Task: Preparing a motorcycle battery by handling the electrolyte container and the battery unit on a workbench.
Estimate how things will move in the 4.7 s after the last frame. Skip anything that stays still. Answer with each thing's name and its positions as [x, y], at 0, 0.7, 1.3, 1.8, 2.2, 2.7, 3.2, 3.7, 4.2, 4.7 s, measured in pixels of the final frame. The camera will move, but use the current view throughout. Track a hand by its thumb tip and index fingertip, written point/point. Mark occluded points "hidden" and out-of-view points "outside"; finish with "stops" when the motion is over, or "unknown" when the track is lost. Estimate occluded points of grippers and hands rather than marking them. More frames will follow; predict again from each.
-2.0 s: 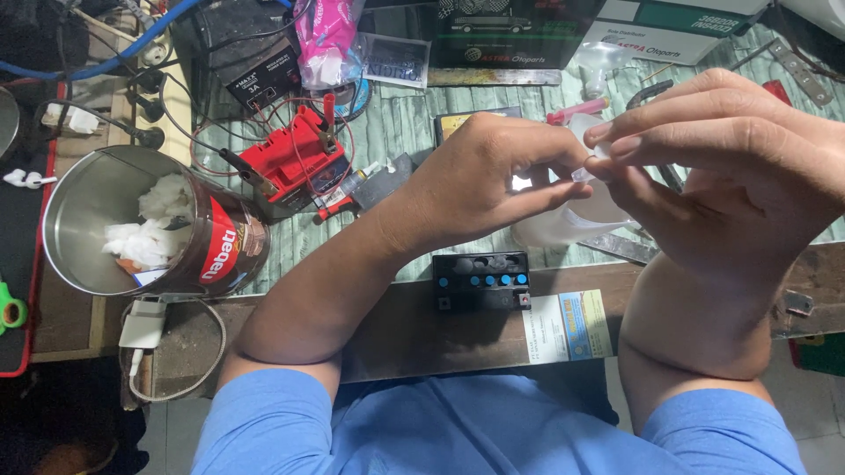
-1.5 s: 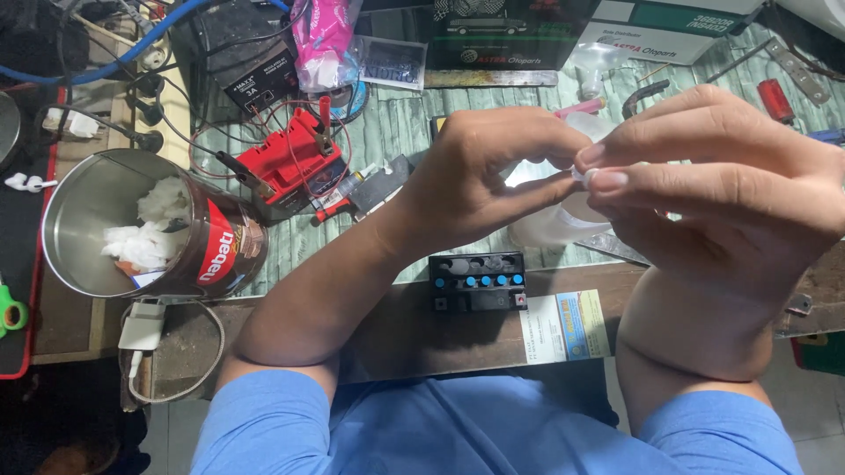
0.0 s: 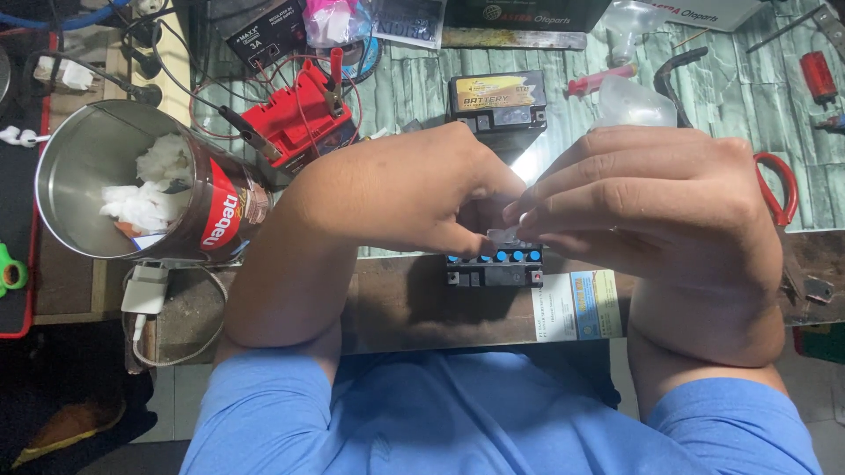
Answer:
small clear syringe with white plunger: [511, 228] [497, 229] [494, 227] [489, 231] [487, 232] [486, 234] [496, 232] [526, 207] [626, 161] [635, 155]
left hand: [487, 244]/[482, 239] [480, 246]/[466, 236] [466, 237]/[456, 225] [461, 228]/[477, 234] [466, 233]/[481, 232] [475, 235]/[470, 232] [472, 229]/[482, 232] [508, 216]/[509, 211] [621, 167]/[632, 144] [640, 162]/[656, 143]
right hand: [522, 237]/[523, 225] [528, 250]/[528, 237] [511, 233]/[506, 223] [518, 225]/[510, 229] [525, 224]/[504, 234] [507, 246]/[488, 235] [527, 242]/[508, 234] [538, 219]/[547, 212] [627, 201]/[665, 174] [625, 178]/[661, 160]

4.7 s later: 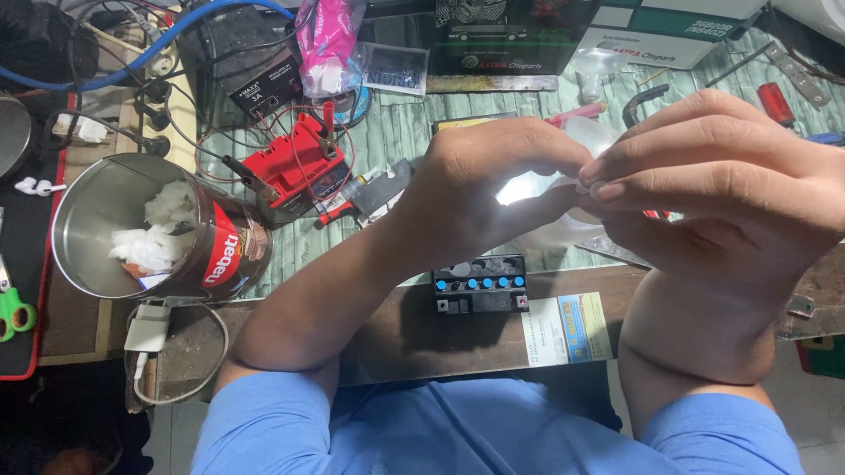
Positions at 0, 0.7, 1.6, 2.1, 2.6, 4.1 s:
small clear syringe with white plunger: [584, 186] [575, 186] [571, 169] stops
left hand: [589, 192]/[598, 176] [585, 200]/[598, 176] [578, 196]/[579, 176] [579, 197]/[577, 180] [581, 197]/[561, 185] [578, 201]/[572, 184]
right hand: [579, 207]/[606, 190] [575, 194]/[588, 187] [556, 184]/[582, 162] [554, 168]/[582, 154] [561, 166]/[586, 151] [564, 163]/[587, 149]

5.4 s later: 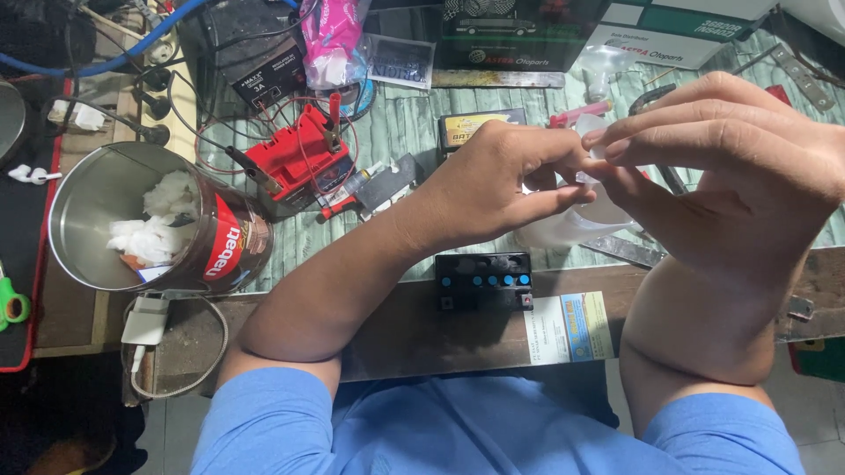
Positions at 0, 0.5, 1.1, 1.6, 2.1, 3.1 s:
small clear syringe with white plunger: [589, 169] [586, 173] [588, 194] [591, 204] [497, 247] [537, 191]
left hand: [595, 199]/[587, 186] [590, 203]/[578, 189] [602, 204]/[601, 178] [559, 228]/[551, 223] [473, 262]/[480, 267] [526, 221]/[509, 171]
right hand: [589, 148]/[606, 146] [574, 178]/[595, 159] [587, 215]/[610, 185] [563, 238]/[668, 173] [506, 254]/[518, 230] [517, 228]/[577, 167]

